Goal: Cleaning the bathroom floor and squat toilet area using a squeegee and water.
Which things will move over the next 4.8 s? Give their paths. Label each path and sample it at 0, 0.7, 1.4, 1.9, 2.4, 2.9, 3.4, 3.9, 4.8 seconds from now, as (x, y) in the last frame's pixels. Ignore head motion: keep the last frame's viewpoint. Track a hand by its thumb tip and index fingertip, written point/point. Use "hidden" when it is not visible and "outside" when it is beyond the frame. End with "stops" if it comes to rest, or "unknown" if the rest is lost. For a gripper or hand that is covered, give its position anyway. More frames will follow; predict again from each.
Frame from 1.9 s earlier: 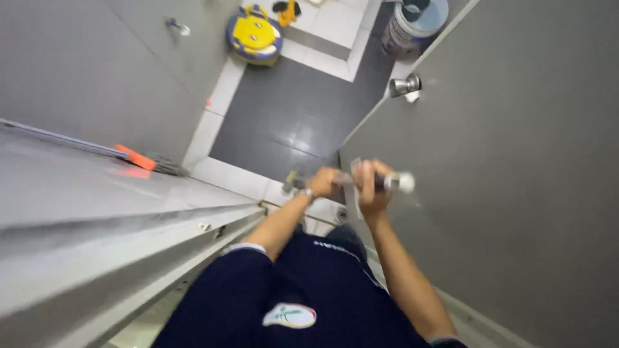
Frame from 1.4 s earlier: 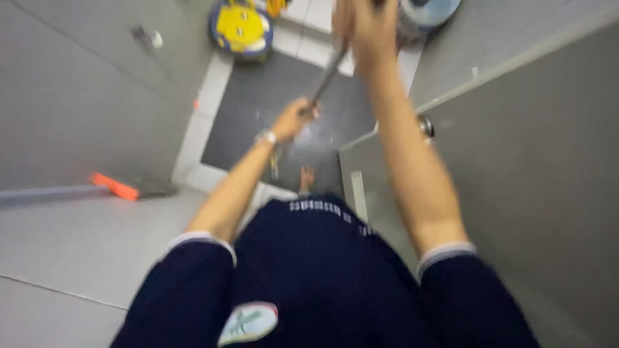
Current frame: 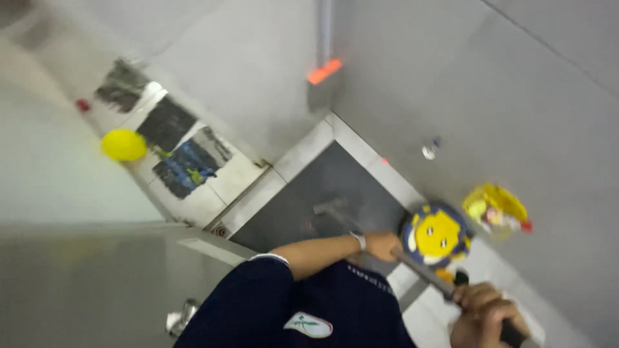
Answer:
long-handled grey floor brush: (397, 253) (361, 301) (343, 295) (344, 235) (380, 240) (371, 215) (346, 159) (365, 212) (386, 246)
left hand: (395, 259)/(393, 255) (365, 298)/(368, 295) (353, 303)/(354, 298) (349, 239)/(341, 233) (373, 246)/(371, 240) (375, 230)/(367, 224) (356, 172)/(348, 169) (373, 221)/(374, 218) (395, 252)/(396, 248)
right hand: (504, 308)/(489, 318) outside outside (352, 285)/(360, 290) (402, 291)/(409, 297) (381, 262)/(388, 266) (347, 173)/(354, 182) (384, 237)/(385, 249) (417, 291)/(420, 296)

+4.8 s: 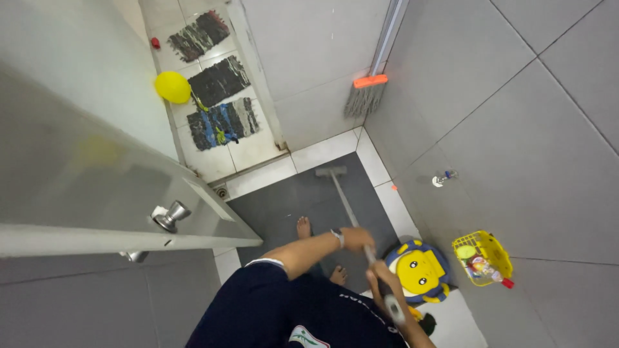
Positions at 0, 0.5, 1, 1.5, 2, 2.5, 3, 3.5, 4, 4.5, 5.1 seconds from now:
long-handled grey floor brush: (361, 237) (356, 245) (337, 216) (337, 220) (337, 236) (323, 212) (315, 217) (329, 227) (357, 242) (350, 221) (325, 208)
left hand: (368, 253)/(370, 250) (363, 259)/(368, 254) (343, 226)/(345, 222) (348, 230)/(349, 227) (348, 244)/(349, 241) (338, 221)/(336, 219) (330, 222)/(331, 223) (339, 236)/(339, 233) (360, 245)/(365, 240) (353, 219)/(354, 218) (330, 209)/(331, 208)
right hand: (370, 273)/(371, 279) (370, 282)/(373, 286) (343, 251)/(348, 256) (343, 254)/(349, 258) (345, 274)/(351, 278) (324, 238)/(329, 244) (314, 248)/(320, 254) (338, 262)/(344, 266) (374, 289)/(390, 291) (373, 261)/(379, 260) (340, 242)/(346, 241)

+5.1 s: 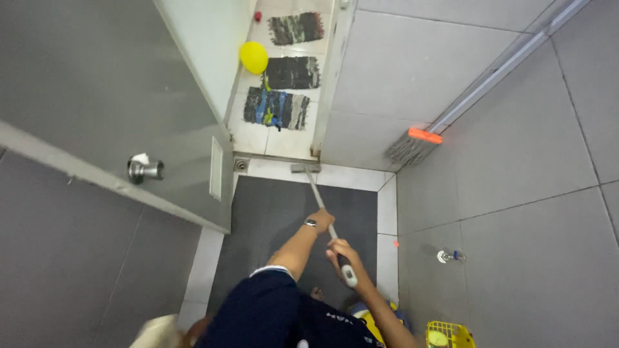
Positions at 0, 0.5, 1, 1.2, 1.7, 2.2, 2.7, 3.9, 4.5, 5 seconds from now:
long-handled grey floor brush: (327, 218) (315, 239) (287, 198) (287, 224) (275, 197) (302, 227) (287, 193) (329, 228) (307, 209) (311, 217)
left hand: (329, 225)/(331, 224) (323, 253)/(322, 251) (297, 210)/(299, 210) (295, 238)/(297, 232) (286, 209)/(287, 209) (309, 240)/(310, 238) (295, 198)/(294, 199) (342, 239)/(335, 240) (315, 222)/(316, 216) (326, 227)/(321, 225)
right hand: (326, 252)/(333, 254) (316, 271)/(324, 276) (275, 224)/(284, 227) (285, 253)/(290, 256) (262, 221)/(271, 225) (304, 256)/(316, 259) (293, 211)/(303, 212) (346, 246)/(356, 254) (324, 227)/(333, 230) (330, 237)/(339, 240)

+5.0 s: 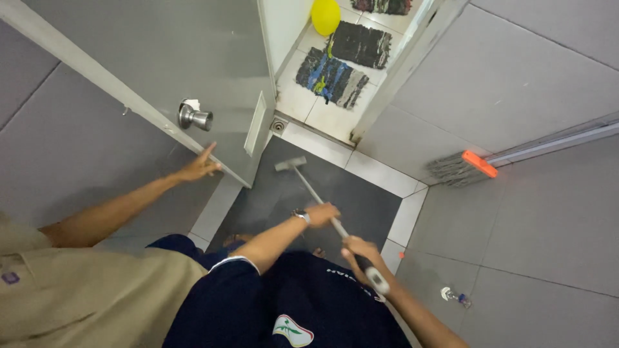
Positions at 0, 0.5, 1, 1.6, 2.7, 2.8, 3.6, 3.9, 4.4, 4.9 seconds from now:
long-handled grey floor brush: (329, 215) (336, 220) (332, 208) (348, 227) (325, 206) (328, 218) (298, 216) (288, 212) (262, 240) (254, 211)
left hand: (339, 224)/(335, 220) (342, 229)/(339, 226) (336, 213)/(336, 213) (348, 233)/(353, 229) (328, 215)/(330, 213) (331, 225)/(330, 222) (314, 228)/(310, 224) (306, 225)/(306, 222) (287, 249)/(281, 246) (282, 213)/(277, 213)
right hand: (342, 250)/(349, 255) (350, 261)/(359, 266) (342, 247)/(352, 253) (362, 267)/(364, 273) (329, 247)/(339, 255) (333, 262)/(343, 270) (286, 252)/(291, 262) (277, 240)/(282, 251) (249, 277)/(259, 289) (240, 240)/(248, 248)

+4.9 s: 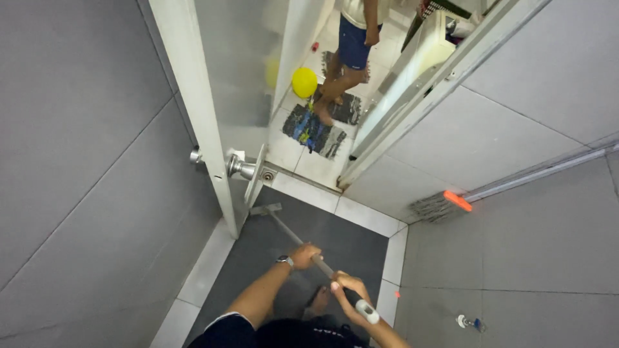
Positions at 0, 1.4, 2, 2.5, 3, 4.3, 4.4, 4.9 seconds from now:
long-handled grey floor brush: (312, 255) (354, 282) (319, 283) (294, 301) (311, 314) (361, 292) (381, 293) (324, 305)
left hand: (325, 256)/(318, 257) (356, 290)/(350, 280) (319, 277)/(315, 277) (294, 290)/(289, 290) (309, 303)/(304, 306) (353, 289)/(347, 286) (380, 289)/(371, 288) (310, 295)/(307, 296)
right hand: (333, 282)/(337, 289) (401, 304)/(412, 303) (361, 309)/(368, 309) (334, 331)/(342, 330) outside/(372, 347) (426, 311)/(431, 307) (451, 311)/(459, 301) (386, 319)/(391, 313)

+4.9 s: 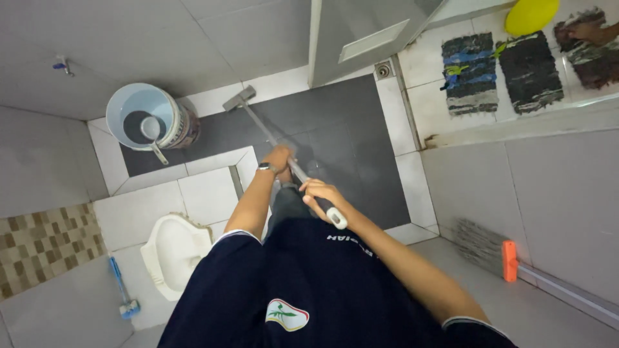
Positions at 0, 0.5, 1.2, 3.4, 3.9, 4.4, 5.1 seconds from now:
long-handled grey floor brush: (287, 159) (330, 170) (297, 127) hidden (270, 109) (265, 106) (296, 110)
left hand: (294, 158)/(291, 156) (343, 175)/(342, 174) (314, 139)/(314, 133) unknown
right hand: (302, 199)/(312, 202) (374, 189)/(378, 204) (332, 101)/(335, 122) (335, 101)/(328, 102) (286, 93)/(290, 105) (281, 92)/(294, 110) (325, 95)/(328, 103)

